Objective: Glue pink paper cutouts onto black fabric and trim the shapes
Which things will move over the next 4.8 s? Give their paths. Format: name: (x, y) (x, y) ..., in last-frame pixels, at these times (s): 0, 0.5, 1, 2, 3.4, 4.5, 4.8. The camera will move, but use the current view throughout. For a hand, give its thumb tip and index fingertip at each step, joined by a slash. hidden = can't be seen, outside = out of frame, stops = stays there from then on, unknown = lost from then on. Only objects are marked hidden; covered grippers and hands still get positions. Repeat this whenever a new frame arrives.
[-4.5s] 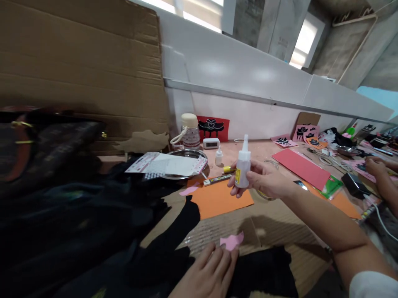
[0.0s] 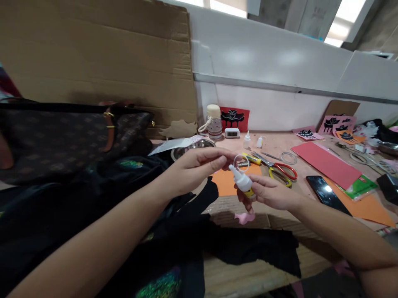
glue bottle with yellow label: (244, 183) (253, 209) (259, 207) (260, 199) (260, 192) (248, 197) (248, 194)
left hand: (238, 161)/(240, 166) (251, 196)/(245, 203) (242, 199)/(230, 202) (244, 189)/(227, 203) (234, 269)/(248, 248) (241, 265)/(250, 242) (241, 265)/(251, 242)
right hand: (250, 185)/(239, 192) (260, 208)/(237, 223) (259, 208)/(253, 222) (249, 211)/(249, 207) (249, 187)/(257, 192) (240, 191)/(248, 198) (241, 197)/(247, 194)

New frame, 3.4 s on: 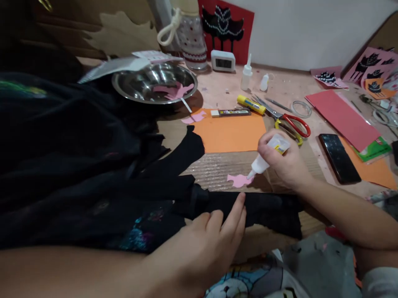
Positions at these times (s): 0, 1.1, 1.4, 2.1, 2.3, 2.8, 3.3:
glue bottle with yellow label: (270, 154) (250, 158) (250, 156) (262, 160) (260, 162) (257, 164) (266, 162)
left hand: (226, 231)/(242, 210) (234, 227)/(245, 204) (234, 226)/(246, 205) (233, 225)/(246, 204) (232, 225)/(245, 205) (233, 225)/(246, 204) (239, 224)/(245, 201)
right hand: (251, 144)/(261, 152) (235, 149)/(246, 158) (238, 159)/(245, 154) (248, 157)/(248, 167) (244, 161)/(244, 169) (235, 166)/(242, 173) (243, 160)/(249, 171)

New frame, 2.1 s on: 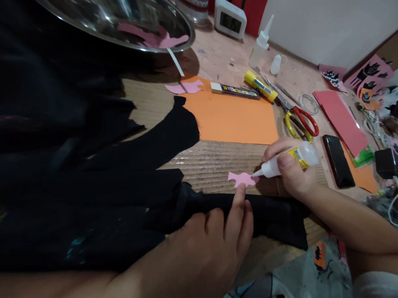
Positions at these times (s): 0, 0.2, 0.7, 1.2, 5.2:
glue bottle with yellow label: (289, 161) (286, 163) (281, 165) (295, 164) (287, 177)
left hand: (233, 235)/(248, 209) (232, 235)/(247, 209) (234, 235)/(249, 208) (242, 234)/(247, 204) (236, 209)/(244, 180)
right hand: (275, 154)/(262, 166) (268, 159)/(258, 167) (254, 164)/(255, 173) (269, 158)/(266, 171) (269, 187)/(258, 174)

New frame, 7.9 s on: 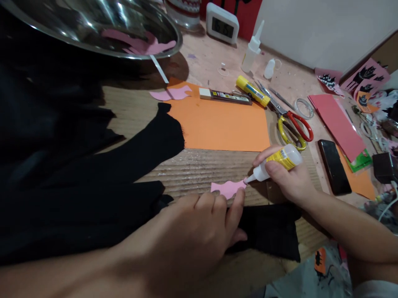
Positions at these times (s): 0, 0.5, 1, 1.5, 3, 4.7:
glue bottle with yellow label: (277, 163) (279, 166) (278, 166) (276, 166) (280, 189) (290, 177)
pink paper cutout: (228, 189) (228, 188) (228, 189) (233, 189) (229, 192) (234, 194)
left hand: (232, 224)/(243, 194) (233, 223)/(241, 191) (235, 222)/(241, 190) (232, 173)/(228, 176) (243, 172)/(230, 176) unknown
right hand: (263, 162)/(256, 166) (262, 168)/(256, 172) (254, 170)/(254, 171) (254, 171)/(254, 172) (250, 202)/(248, 187) (264, 189)/(260, 177)

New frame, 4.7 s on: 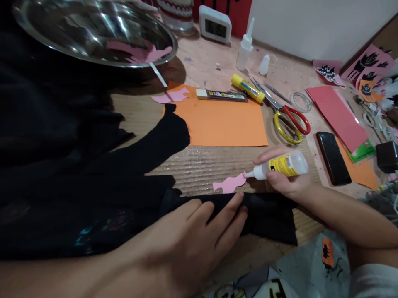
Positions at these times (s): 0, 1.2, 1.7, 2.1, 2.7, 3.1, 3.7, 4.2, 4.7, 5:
glue bottle with yellow label: (281, 166) (271, 159) (271, 158) (271, 158) (271, 157) (271, 156) (297, 170) (285, 169) (274, 183) (270, 187)
pink paper cutout: (229, 184) (236, 181) (236, 182) (235, 183) (236, 182) (236, 182) (237, 182) (236, 183) (236, 182) (238, 176)
right hand: (257, 177)/(254, 168) (251, 163)/(250, 163) (250, 160)/(251, 162) (249, 161)/(251, 162) (248, 161)/(251, 162) (247, 161)/(250, 162) (275, 186)/(262, 169) (272, 186)/(265, 169) (256, 189)/(244, 182) (257, 190)/(245, 184)

